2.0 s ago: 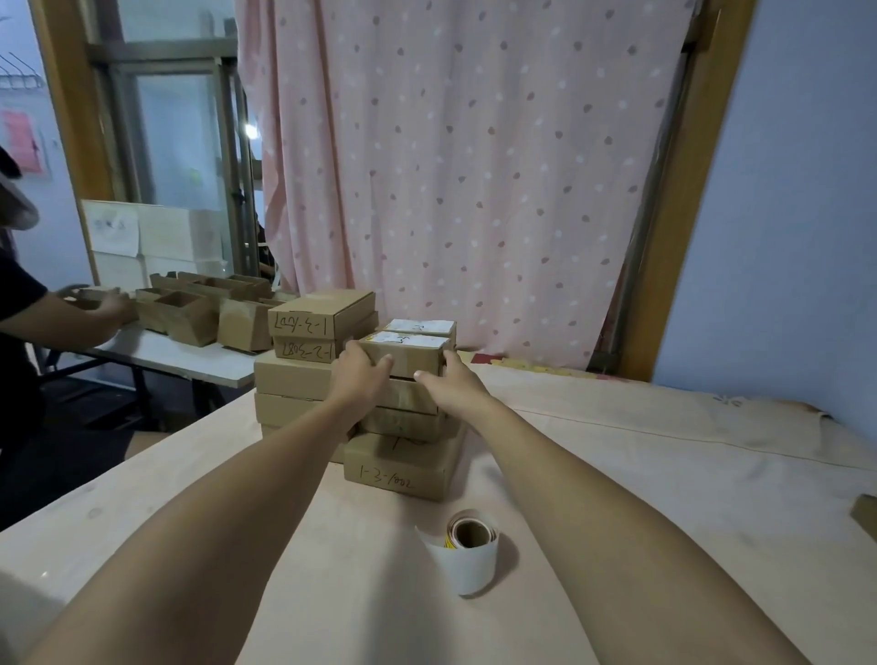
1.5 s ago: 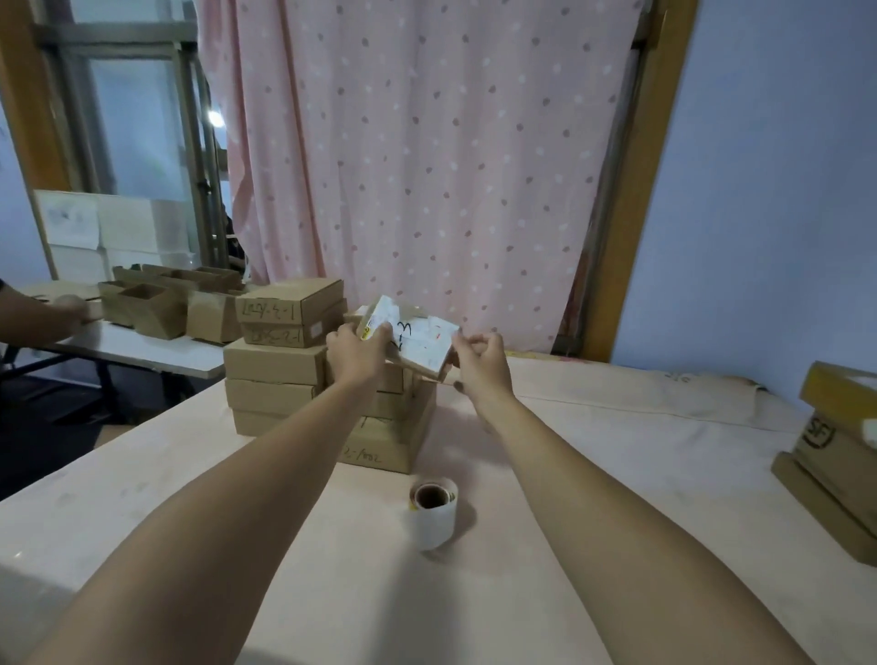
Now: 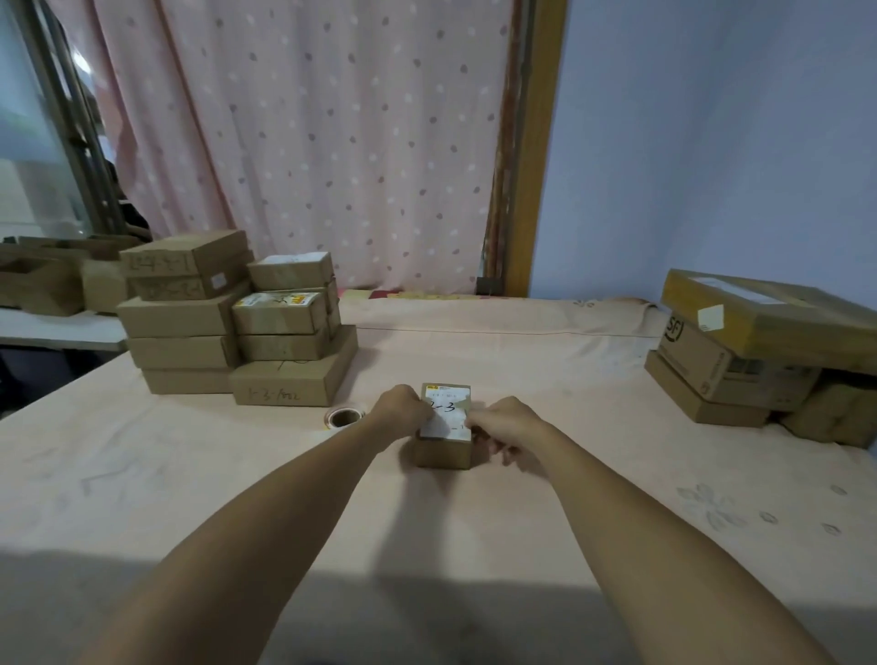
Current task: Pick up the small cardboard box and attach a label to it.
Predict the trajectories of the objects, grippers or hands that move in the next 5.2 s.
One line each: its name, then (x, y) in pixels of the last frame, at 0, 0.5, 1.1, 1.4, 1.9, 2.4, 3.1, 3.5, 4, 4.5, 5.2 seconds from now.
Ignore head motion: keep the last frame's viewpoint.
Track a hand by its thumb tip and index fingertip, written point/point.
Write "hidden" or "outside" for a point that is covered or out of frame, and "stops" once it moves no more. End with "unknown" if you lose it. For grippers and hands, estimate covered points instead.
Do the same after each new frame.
roll of stickers: (344, 422) (352, 442) (380, 351) (393, 361) (394, 366) (378, 376) (363, 425) (367, 434) (360, 424) stops
yellow and red fragile sticker: hidden hidden hidden (396, 345) (395, 356) (397, 367) (427, 365) (440, 373) (450, 410) (443, 417) (451, 423)
left hand: (425, 407)/(421, 412) (374, 421)/(350, 417) (387, 368)/(389, 370) (394, 373)/(398, 360) (395, 378)/(392, 371) (379, 390)/(379, 389) (346, 433)/(358, 429) (380, 405)/(380, 411) (436, 400)/(437, 411) (423, 402)/(428, 405) (436, 424)/(439, 419)
right hand: (468, 422)/(475, 437) (445, 379)/(438, 386) (403, 342)/(400, 355) (406, 368)/(415, 355) (396, 366)/(399, 352) (395, 364)/(394, 367) (440, 365)/(437, 370) (452, 374)/(450, 376) (463, 425)/(462, 428) (451, 435)/(454, 439) (462, 424)/(459, 415)

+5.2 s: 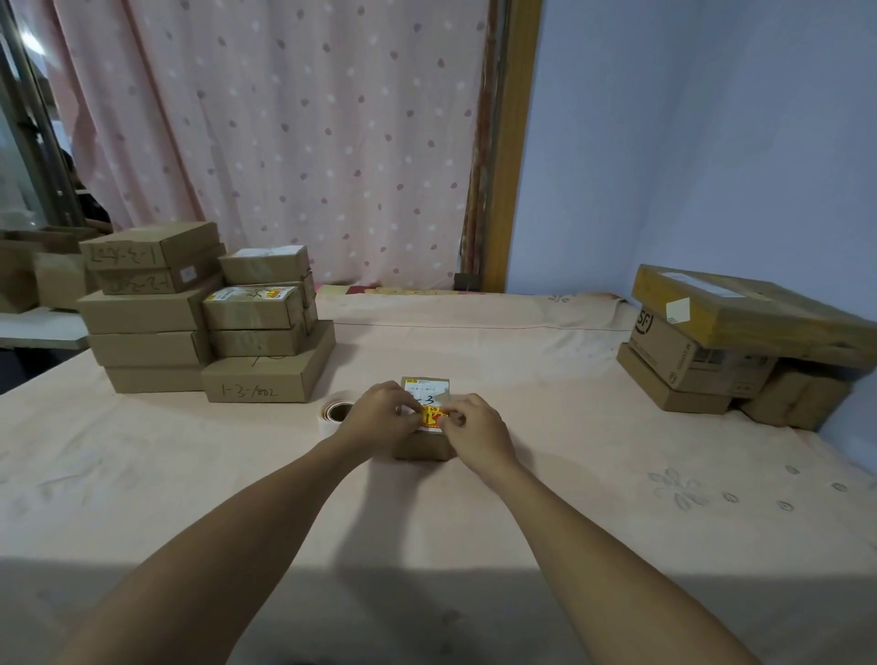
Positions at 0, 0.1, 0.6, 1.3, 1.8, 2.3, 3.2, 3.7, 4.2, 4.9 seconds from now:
small cardboard box marked 2-3: (425, 420) (425, 420) (465, 408) (611, 389) (613, 377) stops
yellow and red fragile sticker: (432, 415) (431, 415) (473, 406) (620, 390) (629, 375) stops
left hand: (417, 417)/(420, 412) (417, 416)/(415, 407) (446, 419)/(454, 413) (598, 399)/(605, 394) (612, 394)/(609, 382) (596, 391)/(589, 377) (335, 339)/(324, 333) (247, 273)/(234, 270) (260, 253)/(248, 255) (250, 247)/(222, 249)
right hand: (443, 417)/(439, 408) (443, 417)/(440, 407) (479, 425)/(487, 414) (624, 423)/(631, 409) (635, 407)/(648, 387) (648, 402)/(653, 387) (381, 335)/(398, 309) (287, 276)/(307, 267) (276, 250)/(298, 242) (286, 256)/(296, 247)

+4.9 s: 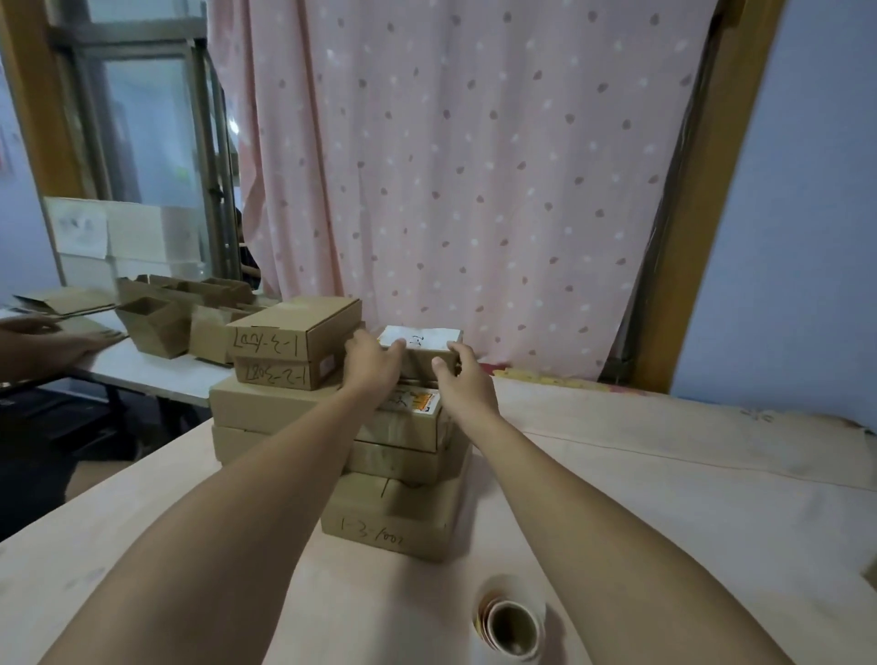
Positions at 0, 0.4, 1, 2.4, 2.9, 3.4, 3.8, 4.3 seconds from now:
small cardboard box marked 2-2: (418, 352) (468, 371) (663, 500) outside stops
roll of stickers: (510, 629) (510, 629) (510, 629) (534, 633) outside outside outside outside
yellow and red fragile sticker: hidden hidden hidden hidden (659, 664) outside outside outside
left hand: (398, 339)/(366, 336) (450, 373)/(432, 365) (687, 560)/(662, 516) outside outside outside outside outside
right hand: (441, 356)/(451, 342) (503, 376)/(538, 361) (702, 546)/(689, 546) outside outside outside outside outside

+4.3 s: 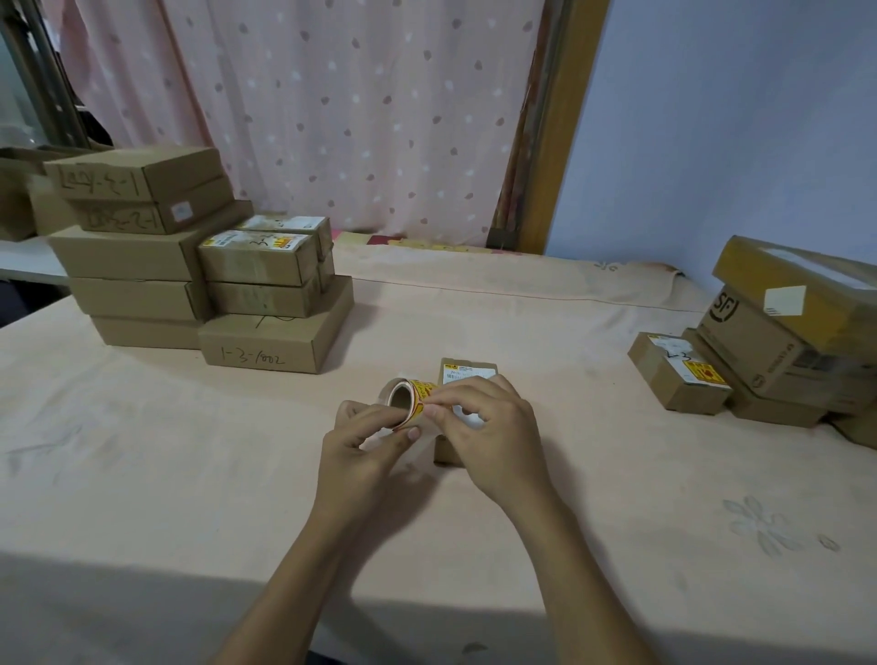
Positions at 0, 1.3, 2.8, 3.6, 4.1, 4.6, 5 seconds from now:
small cardboard box marked 2-2: (466, 407) (466, 407) (466, 407) (466, 407) (471, 413) (516, 395) (613, 370)
roll of stickers: (408, 403) (375, 406) (372, 422) stops
yellow and red fragile sticker: (423, 398) (489, 382) (477, 405) (476, 412) (476, 412) (532, 403) (637, 379)
left hand: (419, 435)/(418, 420) (419, 425)/(404, 409) (463, 400)/(458, 381) (448, 434)/(451, 425) (453, 407)/(444, 393) (502, 429)/(493, 402) (614, 420)/(617, 381)
right hand: (432, 403)/(427, 404) (501, 399)/(506, 398) (493, 400)/(501, 392) (489, 405)/(488, 399) (496, 415)/(500, 396) (554, 426)/(555, 407) (660, 410)/(668, 381)

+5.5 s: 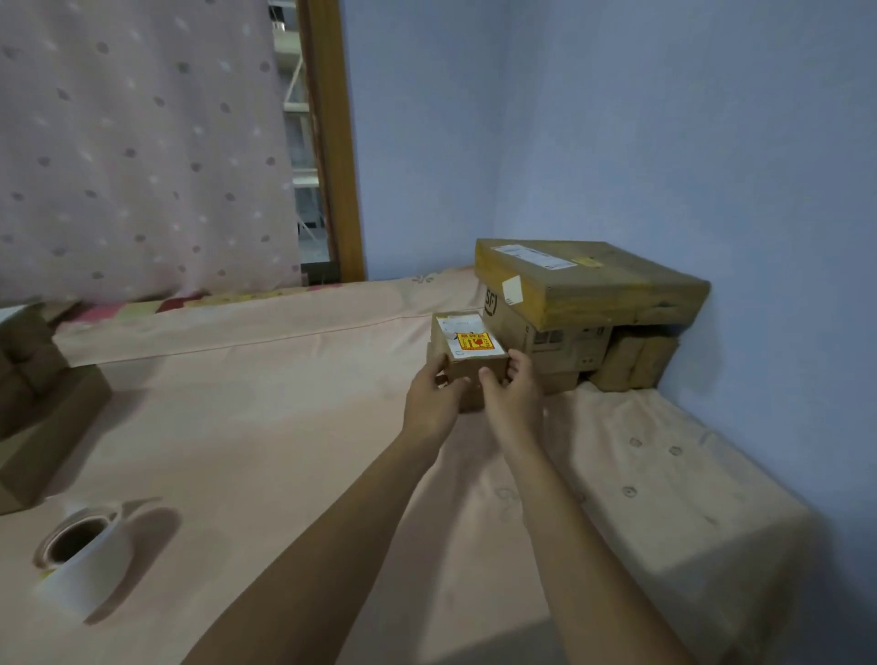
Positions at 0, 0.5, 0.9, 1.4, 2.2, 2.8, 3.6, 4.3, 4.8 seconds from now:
small cardboard box marked 3-2: outside outside outside outside outside outside outside (127, 443) (179, 540)
left hand: (463, 383)/(462, 351) (479, 398)/(477, 356) (462, 392)/(450, 372) (368, 396)/(352, 370) outside outside outside (142, 469)/(146, 429) (213, 516)/(212, 491)
right hand: (487, 368)/(510, 348) (481, 375)/(515, 346) (473, 384)/(515, 368) (409, 386)/(429, 356) outside outside outside/(4, 362) (204, 439)/(229, 441) (262, 494)/(282, 500)

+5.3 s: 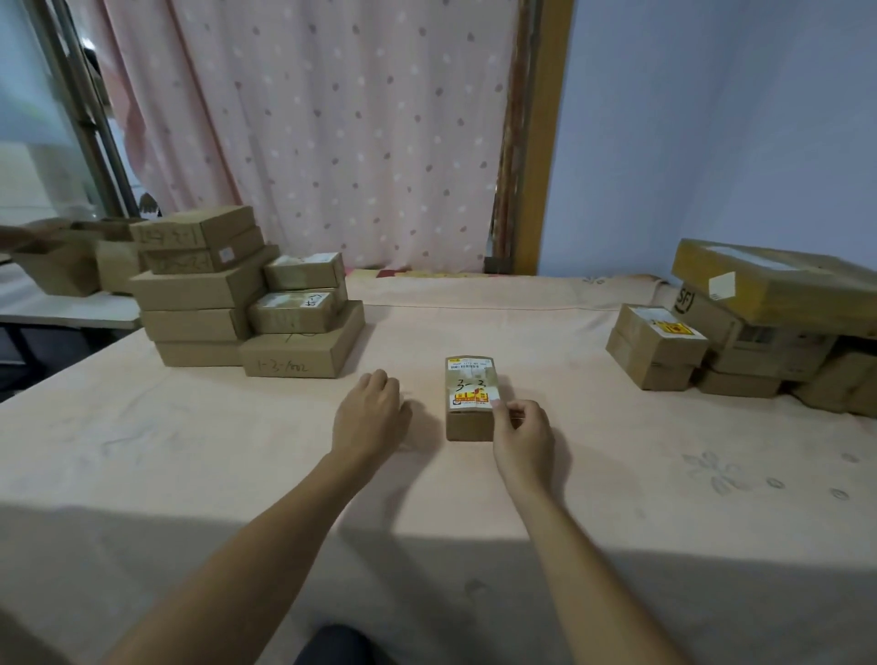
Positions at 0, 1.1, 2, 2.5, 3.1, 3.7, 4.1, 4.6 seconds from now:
roll of stickers: hidden (455, 363) (438, 371) (428, 375) (373, 376) (383, 405) (374, 405) (374, 405)
yellow and red fragile sticker: hidden hidden (450, 366) (442, 365) (480, 359) (493, 378) (486, 382) (490, 375)
left hand: (395, 405)/(388, 409) (451, 387)/(444, 378) (443, 389)/(438, 388) (431, 395)/(425, 394) (379, 392)/(364, 399) (393, 406)/(375, 411) (470, 367)/(467, 389) (465, 378)/(467, 372)
right hand: (503, 402)/(506, 411) (475, 361)/(480, 354) (447, 384)/(451, 358) (448, 379)/(447, 377) (505, 357)/(501, 357) (517, 382)/(513, 381) (494, 392)/(497, 384) (496, 404)/(495, 392)

